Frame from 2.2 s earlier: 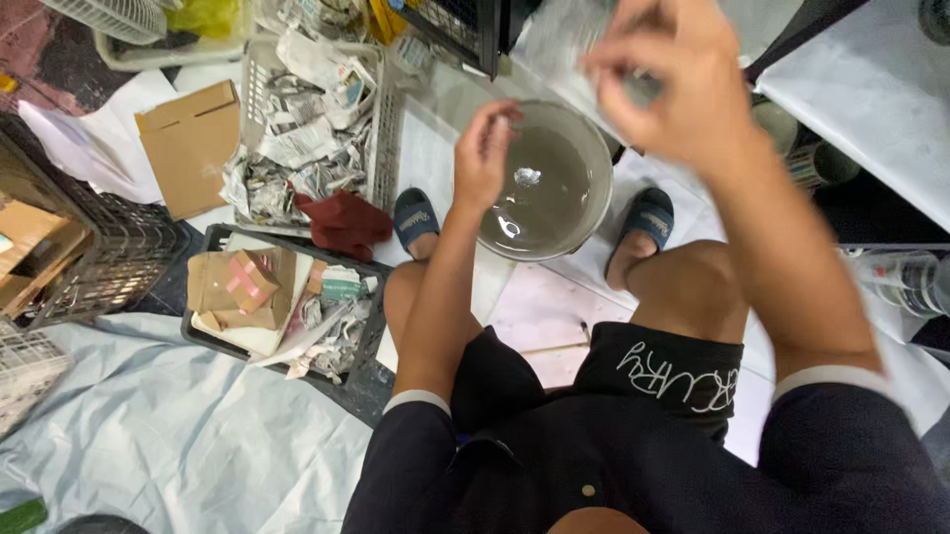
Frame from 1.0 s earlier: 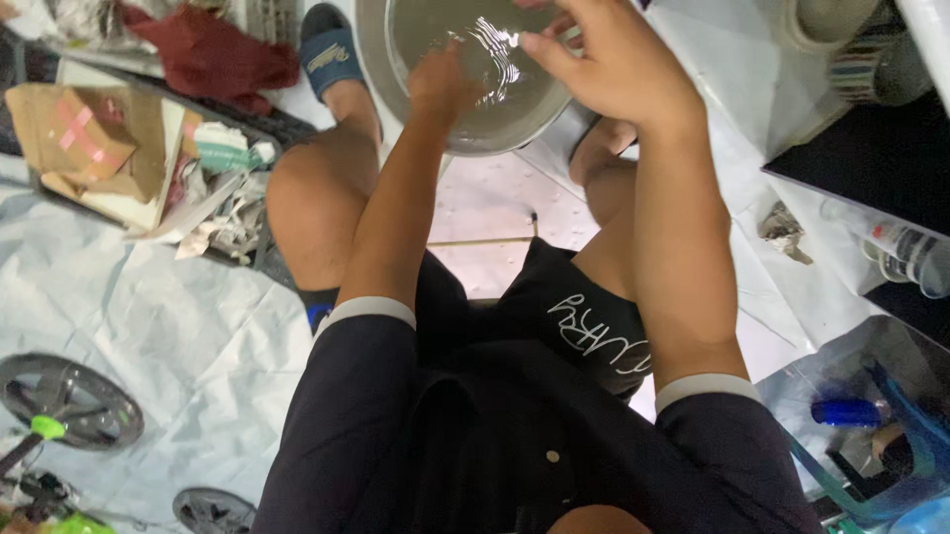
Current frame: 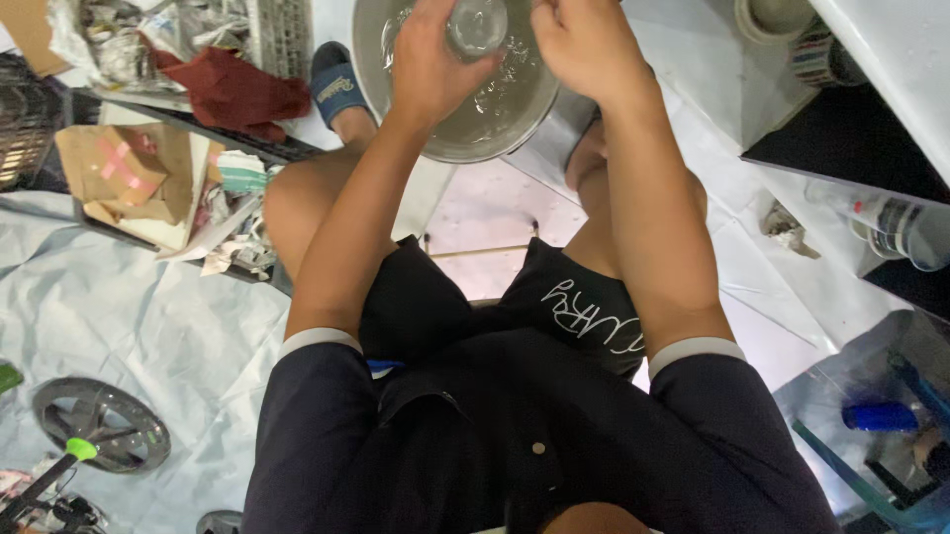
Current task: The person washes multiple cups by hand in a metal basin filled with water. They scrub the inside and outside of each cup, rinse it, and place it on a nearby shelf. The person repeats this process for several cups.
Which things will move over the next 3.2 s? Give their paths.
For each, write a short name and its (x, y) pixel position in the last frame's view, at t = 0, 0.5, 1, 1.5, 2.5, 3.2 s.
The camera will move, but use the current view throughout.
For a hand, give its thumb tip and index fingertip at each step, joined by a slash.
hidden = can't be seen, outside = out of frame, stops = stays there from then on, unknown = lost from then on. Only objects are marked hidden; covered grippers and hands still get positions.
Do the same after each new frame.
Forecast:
clear drinking glass: (477, 27) (496, 42) (473, 22) (470, 51) (470, 35) (478, 68)
left hand: (496, 54)/outside (531, 75)/outside (495, 40)/(473, 15) (490, 70)/(486, 64) (481, 58)/(454, 26) (452, 46)/(441, 23)
right hand: (538, 5)/outside (487, 92)/(487, 0) (486, 49)/outside (476, 80)/(477, 25) (485, 87)/(494, 17) (499, 122)/(521, 71)

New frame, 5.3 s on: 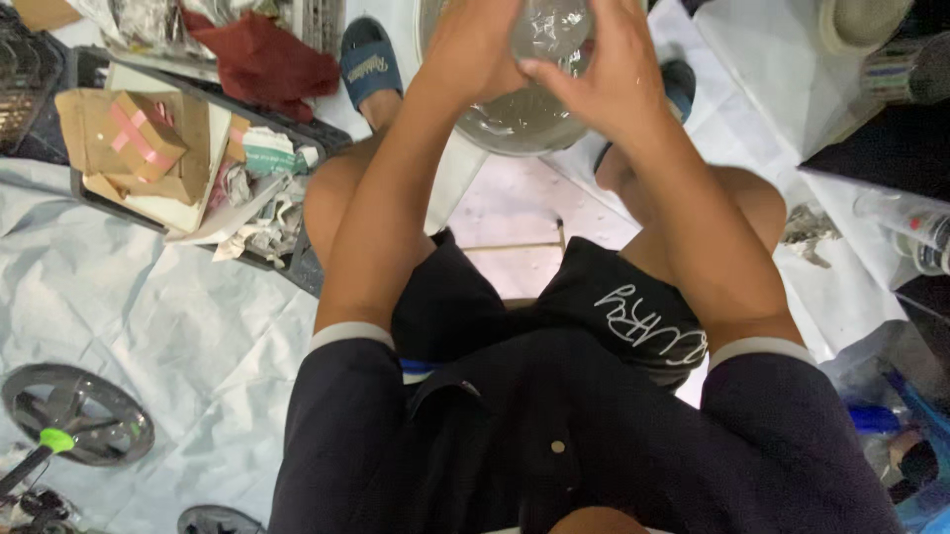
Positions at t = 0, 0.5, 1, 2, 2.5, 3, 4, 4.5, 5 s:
clear drinking glass: (552, 30) (543, 48) (542, 48) (518, 38) (512, 40) (508, 9) outside outside outside
left hand: (538, 67)/outside (535, 72)/(512, 22) (537, 69)/(520, 39) (489, 67)/(484, 40) (510, 74)/(464, 24) (511, 3)/outside (612, 55)/outside (611, 71)/(650, 3) (611, 80)/(638, 42)
right hand: (534, 68)/outside (545, 81)/(551, 24) (534, 85)/(541, 28) (573, 59)/(568, 33) (563, 67)/(562, 37) (563, 50)/(564, 24) (886, 16)/outside outside outside

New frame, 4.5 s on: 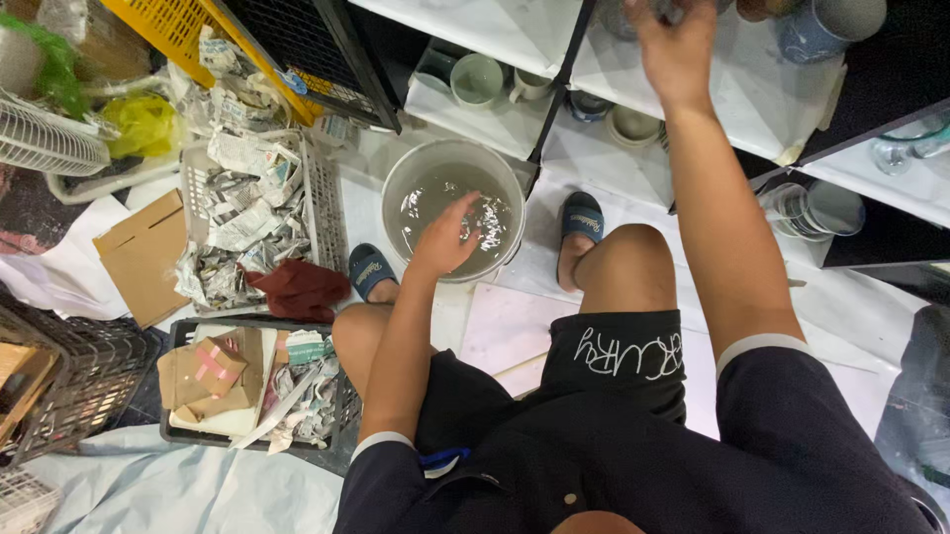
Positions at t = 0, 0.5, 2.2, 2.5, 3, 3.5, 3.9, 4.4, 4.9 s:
clear drinking glass: (650, 12) (670, 4) hidden hidden hidden hidden hidden hidden hidden
small clear glass tumbler: hidden hidden hidden (413, 226) (425, 245) (444, 255) (451, 258) (437, 227) (412, 221)
left hand: (478, 235)/(476, 194) (481, 239)/(486, 214) (430, 183)/(425, 164) (386, 206)/(433, 185) (409, 219)/(430, 227) (459, 262)/(425, 254) (467, 271)/(442, 256) (455, 243)/(421, 212) (433, 238)/(401, 197)
right hand: outside (631, 3)/outside (409, 18)/(408, 13) (437, 222)/(422, 216) (421, 207)/(408, 203) (425, 206)/(418, 197) (426, 208)/(420, 197) (416, 203)/(402, 196) (431, 221)/(399, 214)

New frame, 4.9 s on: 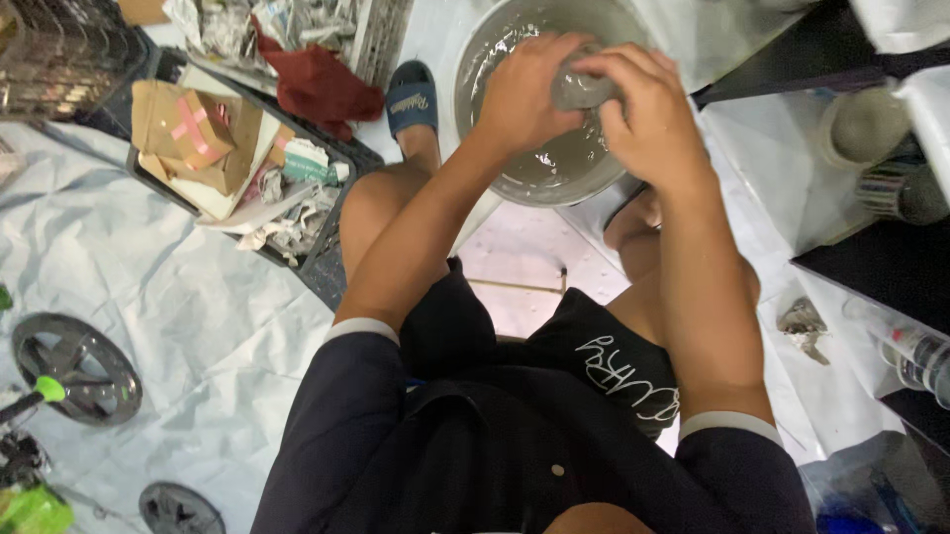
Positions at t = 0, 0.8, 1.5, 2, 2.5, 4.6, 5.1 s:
small clear glass tumbler: (582, 82) (573, 87) (580, 93) (571, 107) (568, 97) (563, 97) (563, 105)
left hand: (580, 112)/(587, 34) (571, 112)/(576, 64) (571, 120)/(583, 74) (573, 116)/(560, 81) (557, 114)/(545, 87) (569, 115)/(562, 83) (547, 123)/(564, 62)
right hand: (615, 104)/(584, 67) (591, 118)/(577, 102) (577, 134)/(567, 108) (584, 124)/(571, 109) (599, 112)/(593, 89) (613, 116)/(591, 85) (581, 140)/(552, 120)

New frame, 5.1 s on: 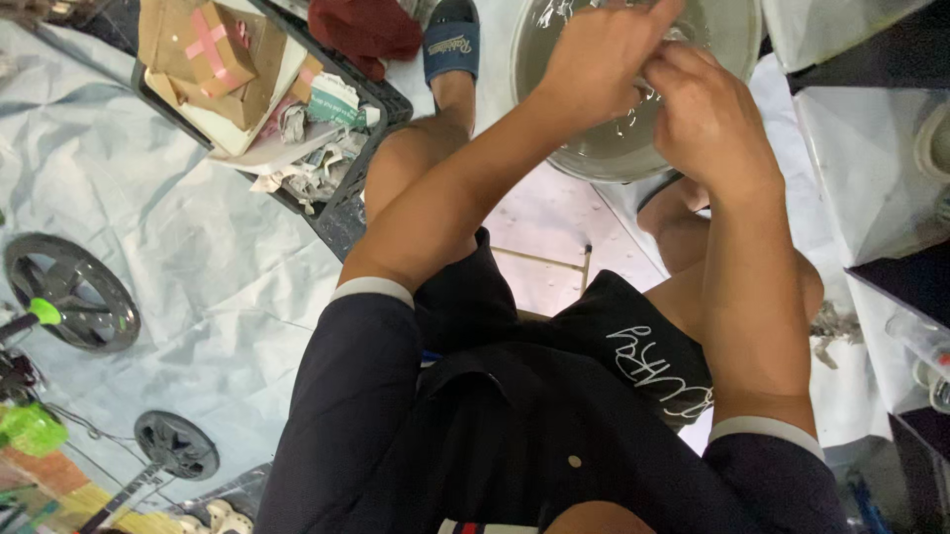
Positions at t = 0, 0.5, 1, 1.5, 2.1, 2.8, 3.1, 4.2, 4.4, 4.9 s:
small clear glass tumbler: (658, 59) (667, 51) (671, 51) (654, 40) (668, 54) (648, 30) (658, 60) (600, 76) (640, 57) (761, 96)
left hand: (627, 79)/(669, 7) (633, 74)/(672, 6) (625, 79)/(666, 17) (626, 58)/outside (622, 77)/(663, 25) (628, 64)/(660, 1) (627, 83)/(661, 17) (574, 124)/(566, 79) (616, 101)/(611, 41) (763, 159)/(825, 39)
right hand: (674, 103)/(646, 75) (650, 99)/(645, 81) (644, 96)/(639, 73) (646, 99)/(639, 67) (643, 96)/(645, 79) (681, 79)/(674, 56) (697, 69)/(693, 38) (679, 83)/(683, 35) (700, 78)/(705, 29) (705, 141)/(771, 51)

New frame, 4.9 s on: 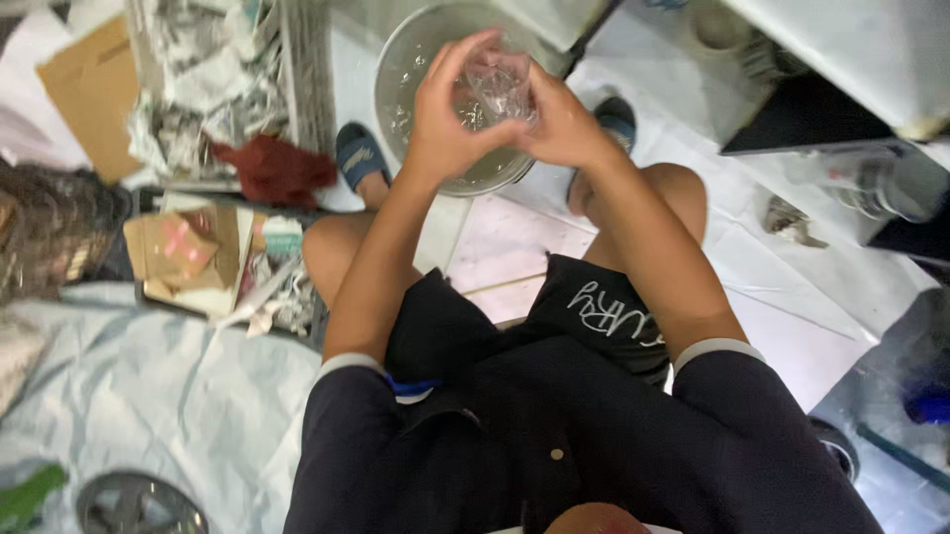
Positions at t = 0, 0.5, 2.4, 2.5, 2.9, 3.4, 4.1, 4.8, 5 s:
small clear glass tumbler: (499, 89) outside hidden hidden hidden hidden hidden hidden hidden
clear glass with blue logo: hidden hidden hidden outside (438, 127) (473, 86) (476, 94) (454, 54) (447, 62)
left hand: (524, 126)/(493, 39) (540, 173)/(539, 110) (546, 161)/(547, 136) (520, 110)/(530, 93) (423, 118)/(459, 101) (456, 54)/(476, 77) (487, 128)/(452, 91) (469, 89)/(431, 33) (470, 96)/(431, 39)
right hand: (497, 135)/(495, 61) outside unknown

